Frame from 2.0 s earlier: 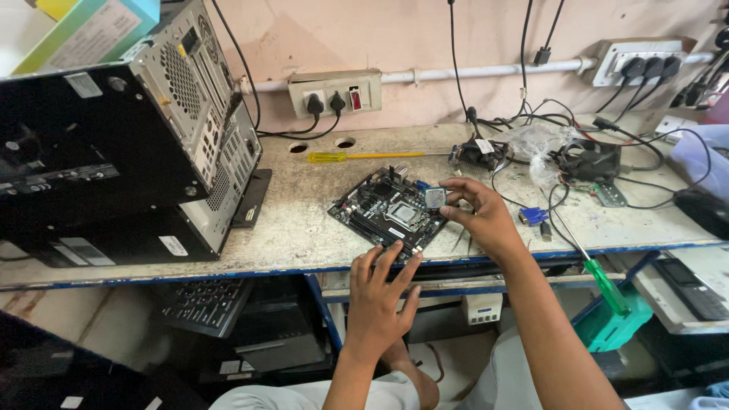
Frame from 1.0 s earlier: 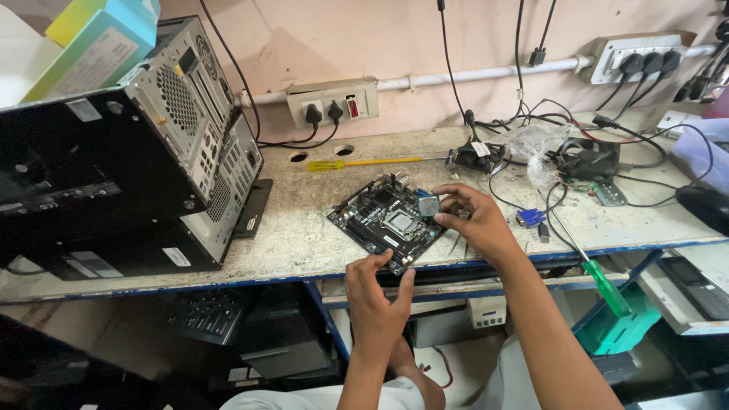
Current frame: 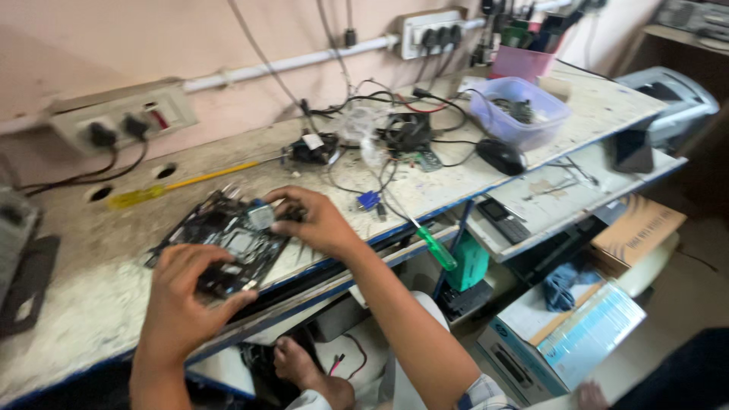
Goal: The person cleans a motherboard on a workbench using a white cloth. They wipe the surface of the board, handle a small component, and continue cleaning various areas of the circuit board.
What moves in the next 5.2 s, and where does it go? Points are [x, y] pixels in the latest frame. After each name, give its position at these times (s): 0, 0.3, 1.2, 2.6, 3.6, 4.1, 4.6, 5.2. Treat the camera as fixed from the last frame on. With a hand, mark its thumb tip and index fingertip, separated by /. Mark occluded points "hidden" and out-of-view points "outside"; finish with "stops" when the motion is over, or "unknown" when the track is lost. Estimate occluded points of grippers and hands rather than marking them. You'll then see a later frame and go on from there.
black motherboard: [226, 243] [235, 245] [228, 246] [232, 244] [258, 216] [208, 271] [241, 238] [241, 242]
square silver CPU chip: [261, 216] [266, 208] [250, 213] [278, 188] [295, 190] hidden hidden [277, 218]
left hand: [255, 292]/[230, 256] [265, 291]/[240, 244] [165, 251]/[146, 235] [187, 258]/[167, 239] [211, 225]/[192, 214] [181, 231]/[171, 228] [186, 242]/[173, 230] [178, 242]/[166, 228]
right hand: [278, 231]/[270, 202] [279, 224]/[273, 192] [268, 224]/[252, 196] [287, 200]/[282, 174] [247, 212]/[232, 198] unknown

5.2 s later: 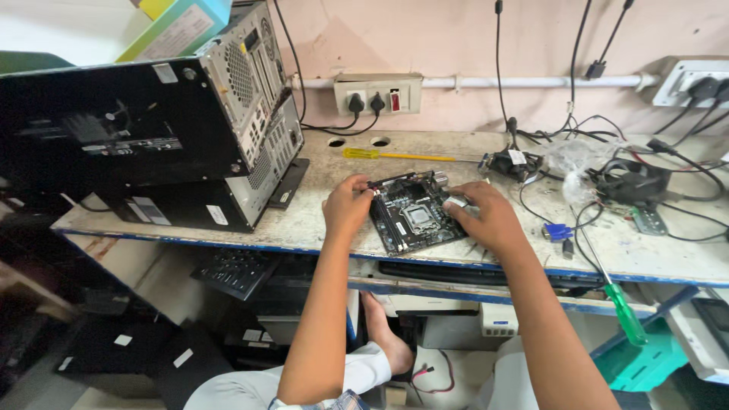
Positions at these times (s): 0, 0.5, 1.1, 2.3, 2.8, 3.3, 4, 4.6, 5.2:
left hand: [371, 193]/[366, 180] [376, 193]/[374, 191] [374, 193]/[375, 191] [379, 199]/[375, 195] [377, 193]/[368, 178] [377, 195]/[365, 178] [377, 201]/[374, 193] stops
right hand: [449, 208]/[453, 193] [467, 189]/[461, 189] [458, 192]/[458, 192] [453, 195]/[454, 191] [453, 195]/[455, 192] [455, 196]/[455, 192] [460, 198]/[456, 188] stops

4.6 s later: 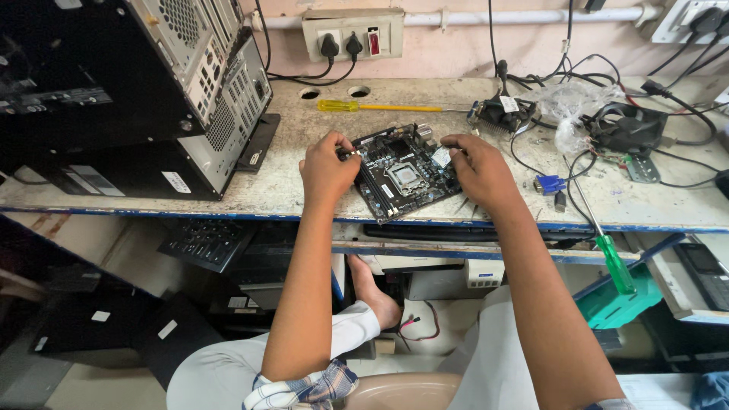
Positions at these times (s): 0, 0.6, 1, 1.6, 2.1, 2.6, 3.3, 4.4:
square silver CPU chip: [442, 157] [442, 159] [442, 158] [443, 158] [442, 160] [442, 159] [462, 145] [476, 156]
right hand: [453, 152]/[445, 141] [454, 152]/[446, 141] [453, 152]/[446, 142] [454, 153]/[446, 143] [454, 155]/[446, 143] [447, 158]/[443, 144] [470, 146]/[468, 134] [479, 232]/[472, 213]

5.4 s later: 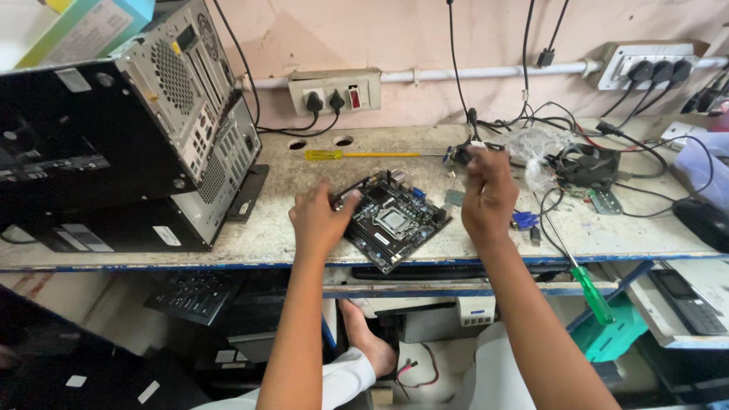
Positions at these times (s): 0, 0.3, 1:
black motherboard: [390, 220] [391, 219] [387, 204]
left hand: [358, 196]/[329, 181] [365, 208]/[340, 194] [356, 194]/[332, 176]
right hand: [475, 166]/[472, 153] [446, 186]/[443, 167] [430, 193]/[437, 189]

